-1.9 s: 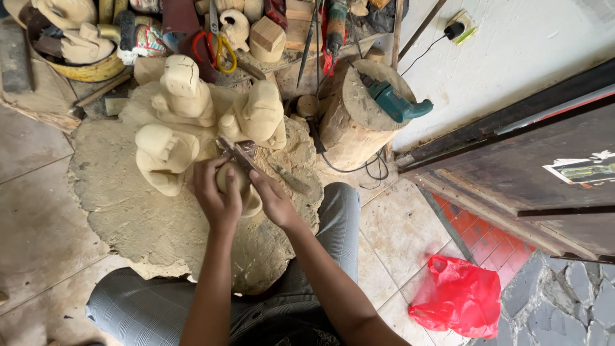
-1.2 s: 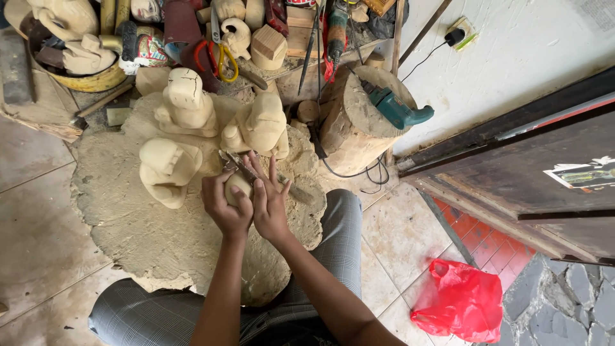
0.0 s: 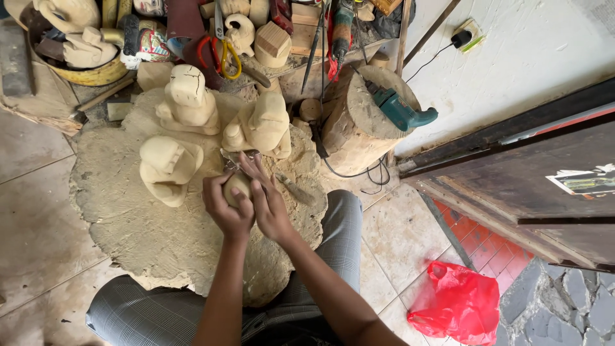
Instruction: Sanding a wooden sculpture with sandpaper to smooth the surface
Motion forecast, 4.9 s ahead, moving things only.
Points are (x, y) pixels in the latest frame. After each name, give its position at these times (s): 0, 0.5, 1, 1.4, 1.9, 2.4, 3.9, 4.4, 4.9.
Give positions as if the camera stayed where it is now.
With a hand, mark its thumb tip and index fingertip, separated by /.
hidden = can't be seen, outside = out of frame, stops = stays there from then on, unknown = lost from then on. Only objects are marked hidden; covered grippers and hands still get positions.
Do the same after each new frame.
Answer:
worn dark maroon sandpaper piece: (241, 166) (247, 174) (252, 179) (244, 169) (248, 170) (249, 169) (274, 178) (243, 170) (235, 169)
left hand: (234, 187)/(232, 174) (235, 188)/(233, 180) (236, 187)/(233, 181) (235, 187)/(232, 178) (237, 187)/(233, 180) (238, 185)/(233, 178) (233, 181)/(230, 170) (220, 177)/(228, 175) (219, 178)/(227, 175)
right hand: (255, 179)/(241, 159) (257, 190)/(242, 172) (269, 192)/(249, 178) (250, 176)/(235, 169) (258, 181)/(239, 168) (259, 179)/(243, 169) (281, 165)/(282, 176) (253, 186)/(252, 177) (237, 175)/(238, 168)

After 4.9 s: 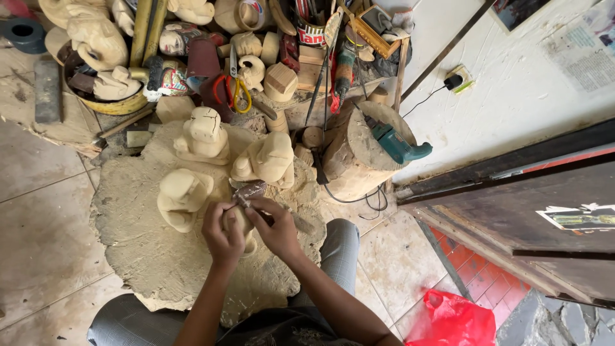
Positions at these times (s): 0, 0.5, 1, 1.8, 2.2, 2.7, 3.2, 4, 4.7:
worn dark maroon sandpaper piece: (244, 204) (242, 205) (245, 212) (258, 220) (254, 233) (254, 233) (254, 233) hidden hidden
maroon sandpaper with pale printed backing: (251, 190) (251, 190) (251, 190) (251, 190) (243, 195) (265, 204) (251, 209) (246, 205) (245, 200)
right hand: (246, 210)/(246, 203) (247, 217)/(240, 196) (249, 229)/(244, 204) (260, 225)/(252, 218) (247, 200)/(244, 187) (266, 196)/(269, 199) (261, 200)/(249, 206) (245, 217)/(240, 203) (254, 223)/(242, 206)

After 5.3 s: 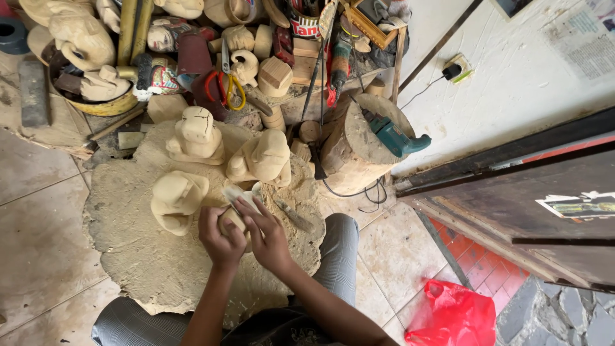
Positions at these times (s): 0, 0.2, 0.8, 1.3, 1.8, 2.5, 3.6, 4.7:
maroon sandpaper with pale printed backing: (236, 198) (234, 196) (243, 208) (246, 210) (245, 210) (230, 199) (226, 196) (244, 203)
right hand: (246, 216)/(233, 203) (245, 212)/(231, 202) (255, 232)/(244, 214) (255, 231)/(243, 213) (251, 227)/(244, 207) (232, 205)/(220, 190) (240, 198)/(222, 191) (252, 214)/(233, 199)

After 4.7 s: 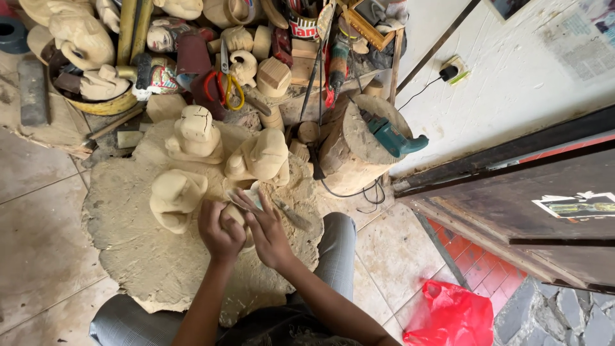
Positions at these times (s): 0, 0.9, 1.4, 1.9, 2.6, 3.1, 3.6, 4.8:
small pale wooden sculpture: (234, 217) (234, 217) (234, 218) (236, 219) (238, 219) (239, 225) (240, 230) (239, 220)
maroon sandpaper with pale printed backing: (240, 200) (240, 200) (246, 205) (249, 212) (270, 210) (270, 206) (259, 201) (237, 195)
left hand: (226, 214)/(229, 209) (225, 214)/(230, 210) (226, 214)/(231, 211) (225, 214)/(231, 210) (244, 209)/(235, 204) (234, 201)/(236, 196) (251, 204)/(244, 176) (220, 203)/(214, 185)
right hand: (249, 211)/(230, 197) (249, 213)/(235, 198) (255, 223)/(240, 207) (259, 228)/(244, 211) (285, 206)/(282, 208) (284, 203)/(277, 202) (271, 201)/(269, 204) (253, 215)/(246, 201)

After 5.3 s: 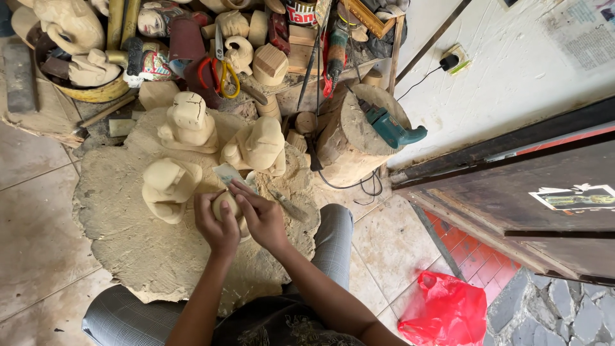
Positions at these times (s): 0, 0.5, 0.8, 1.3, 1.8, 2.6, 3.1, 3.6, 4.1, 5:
maroon sandpaper with pale printed backing: (231, 178) (234, 177) (239, 183) (243, 187) (240, 184) (239, 187) (236, 178) (227, 176) (230, 175) (233, 177)
right hand: (235, 197)/(227, 189) (240, 200)/(232, 191) (244, 208)/(236, 198) (246, 214)/(237, 203) (246, 209)/(236, 198) (246, 213)/(236, 202) (244, 198)/(234, 188) (237, 192)/(228, 186) (238, 190)/(227, 182) (239, 193)/(230, 186)

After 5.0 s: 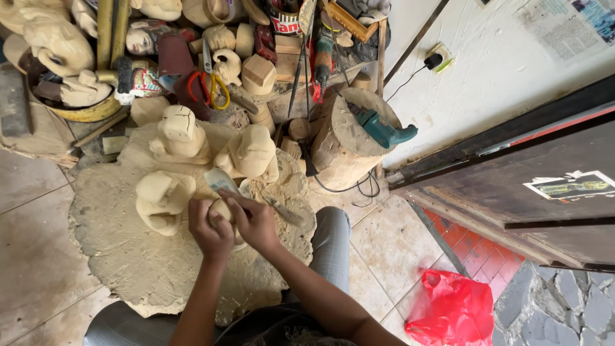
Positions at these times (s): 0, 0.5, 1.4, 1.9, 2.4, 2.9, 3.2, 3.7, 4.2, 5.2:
small pale wooden sculpture: (222, 212) (221, 213) (222, 212) (222, 212) (222, 213) (223, 212) (221, 214) (222, 213) (222, 223) (226, 228)
maroon sandpaper with pale printed backing: (222, 183) (226, 187) (218, 183) (223, 183) (232, 190) (236, 194) (223, 183) (227, 185) (268, 208) (274, 216)
left hand: (213, 210)/(219, 207) (209, 209)/(217, 207) (213, 210)/(218, 207) (213, 210)/(218, 207) (214, 210)/(218, 207) (214, 209)/(218, 206) (213, 210)/(218, 207) (216, 209)/(219, 208) (207, 202)/(215, 203) (224, 202)/(231, 198)
right hand: (228, 198)/(219, 192) (232, 205)/(224, 199) (224, 196)/(215, 192) (231, 203)/(221, 195) (237, 215)/(226, 206) (239, 219)/(229, 209) (229, 203)/(218, 195) (231, 207)/(222, 199) (288, 219)/(279, 215) (283, 213)/(283, 215)

